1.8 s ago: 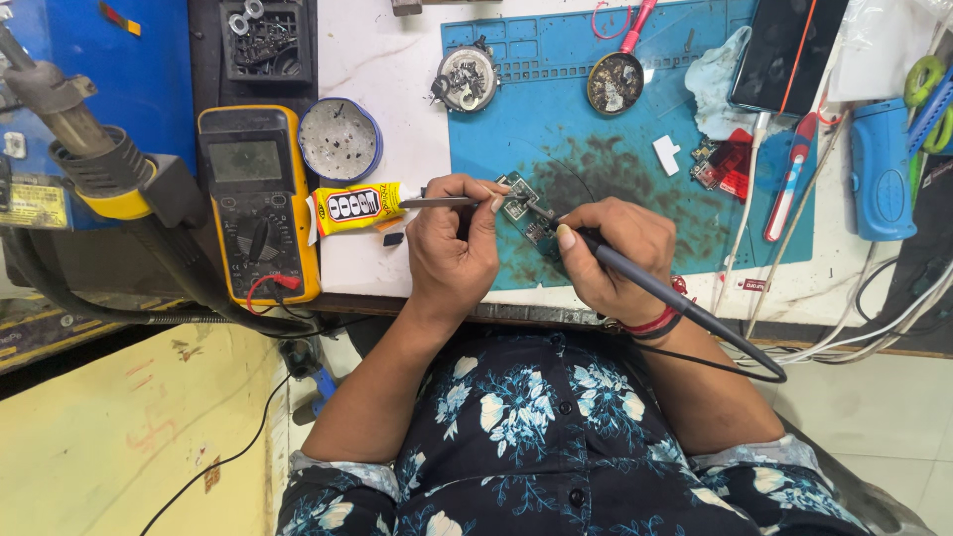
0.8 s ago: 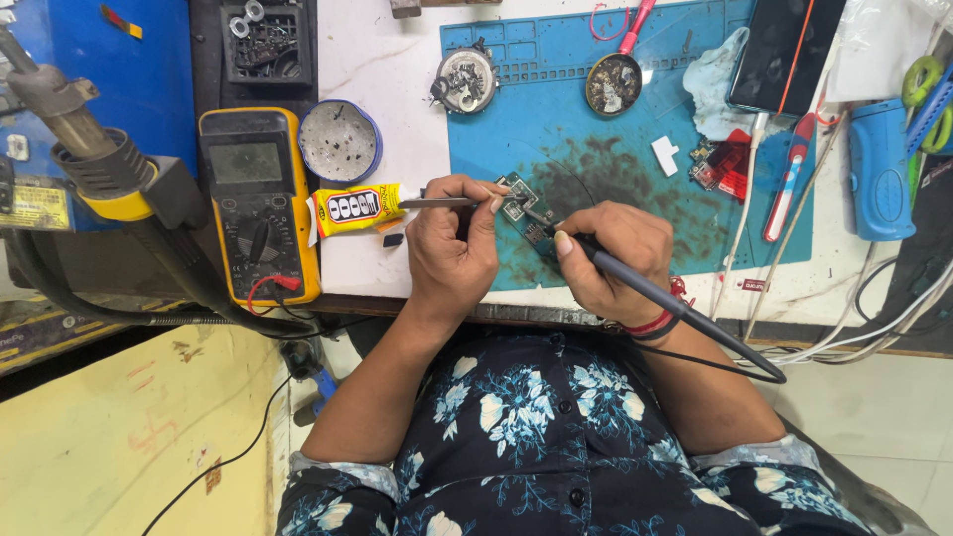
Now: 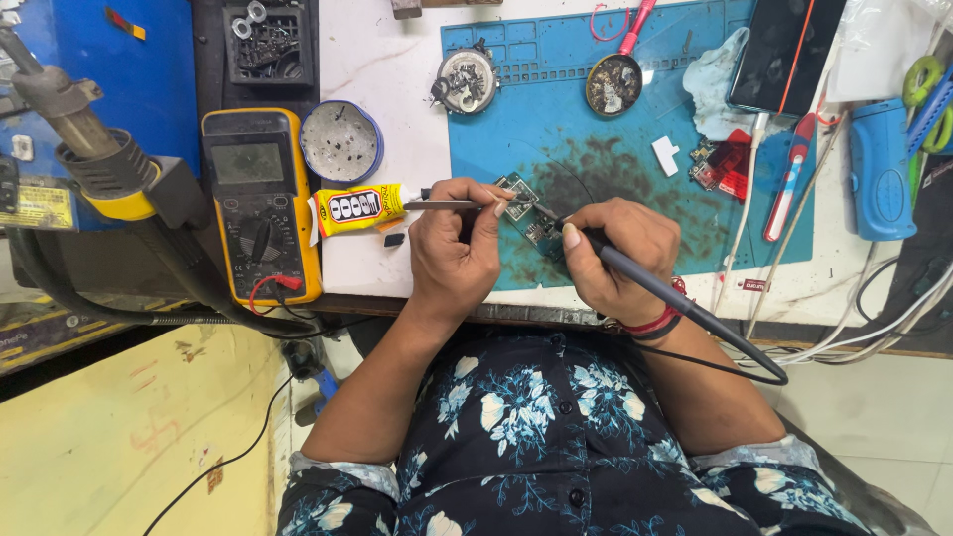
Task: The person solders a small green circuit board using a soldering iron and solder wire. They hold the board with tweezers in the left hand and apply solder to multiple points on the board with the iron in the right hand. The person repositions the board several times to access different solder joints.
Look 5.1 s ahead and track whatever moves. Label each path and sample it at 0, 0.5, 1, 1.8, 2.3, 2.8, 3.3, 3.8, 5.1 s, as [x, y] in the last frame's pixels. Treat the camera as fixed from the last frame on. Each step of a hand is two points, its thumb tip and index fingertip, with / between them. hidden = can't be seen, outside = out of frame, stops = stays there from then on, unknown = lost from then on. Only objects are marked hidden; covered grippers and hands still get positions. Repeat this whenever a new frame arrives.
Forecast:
grey soldering iron: [643, 275] [645, 275] [639, 278] [637, 282] [631, 288] [571, 258] [588, 246] [582, 239] [640, 275]
small green circuit board: [532, 216] [532, 216] [531, 215] [531, 216] [531, 215] [527, 213] [538, 195] [537, 175] [528, 177]
left hand: [498, 200]/[484, 194] [500, 203]/[486, 195] [498, 201]/[483, 192] [498, 201]/[481, 193] [497, 202]/[480, 194] [485, 194]/[471, 185] [482, 193]/[465, 185] [495, 196]/[478, 188] [495, 196]/[481, 190]
right hand: [569, 226]/[576, 225] [573, 222]/[578, 224] [566, 230]/[573, 229] [561, 235]/[569, 233] [554, 248]/[562, 243] [536, 247]/[548, 196] [564, 216]/[573, 185] [561, 210]/[560, 172] [570, 230]/[571, 227]

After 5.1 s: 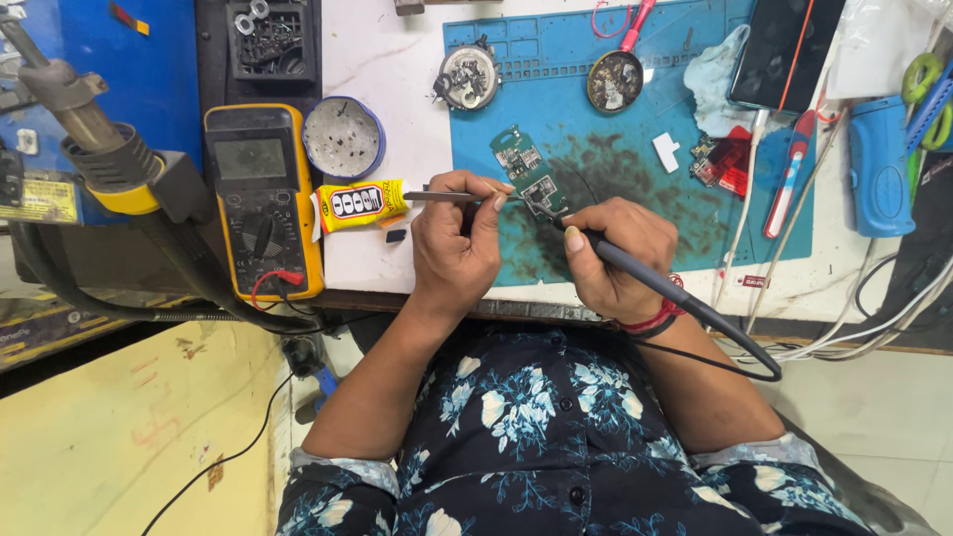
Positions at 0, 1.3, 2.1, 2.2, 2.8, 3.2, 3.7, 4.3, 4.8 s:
grey soldering iron: [640, 271] [602, 239] [640, 273] stops
right hand: [571, 227]/[572, 224] [563, 213]/[592, 164] [575, 231]/[578, 225] stops

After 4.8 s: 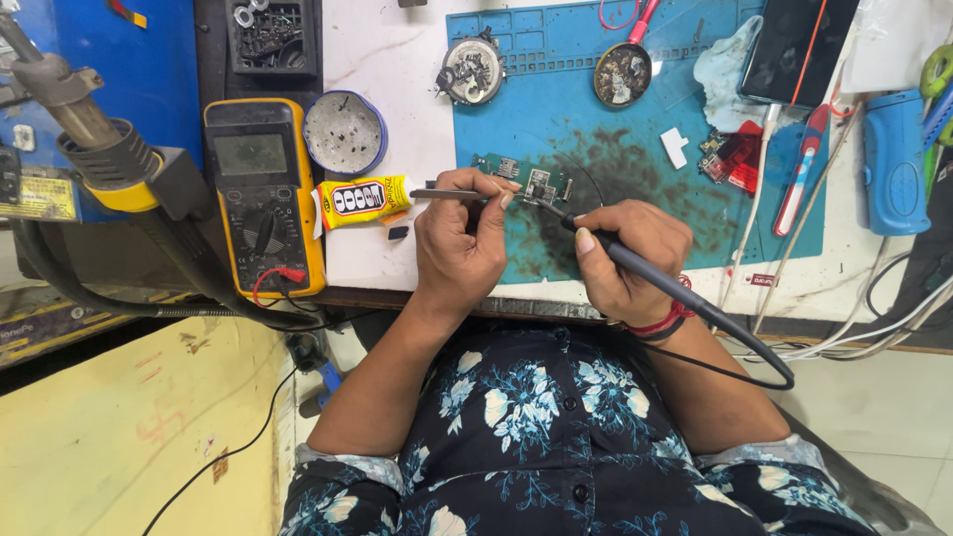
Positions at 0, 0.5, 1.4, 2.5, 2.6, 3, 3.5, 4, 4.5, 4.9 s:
grey soldering iron: [649, 271] [651, 271] [660, 275] [655, 268] [658, 267] [658, 267] [674, 263] stops
metal tweezers: [460, 195] [465, 195] [462, 196] [461, 194] [461, 195] [462, 195] [458, 195] [294, 195] [314, 179] [306, 185]
left hand: [504, 192]/[489, 184] [507, 195]/[493, 187] [503, 193]/[491, 187] [505, 193]/[491, 185] [504, 192]/[489, 184] [505, 193]/[491, 185] [501, 195]/[487, 186] [346, 164]/[328, 165] [348, 152]/[335, 155] [341, 155]/[333, 154]
right hand: [585, 230]/[586, 224] [586, 230]/[589, 224] [598, 222]/[602, 216] [585, 225]/[588, 223] [587, 225]/[590, 221] [586, 225]/[590, 221] [602, 219]/[605, 213] [593, 222]/[596, 215] stops

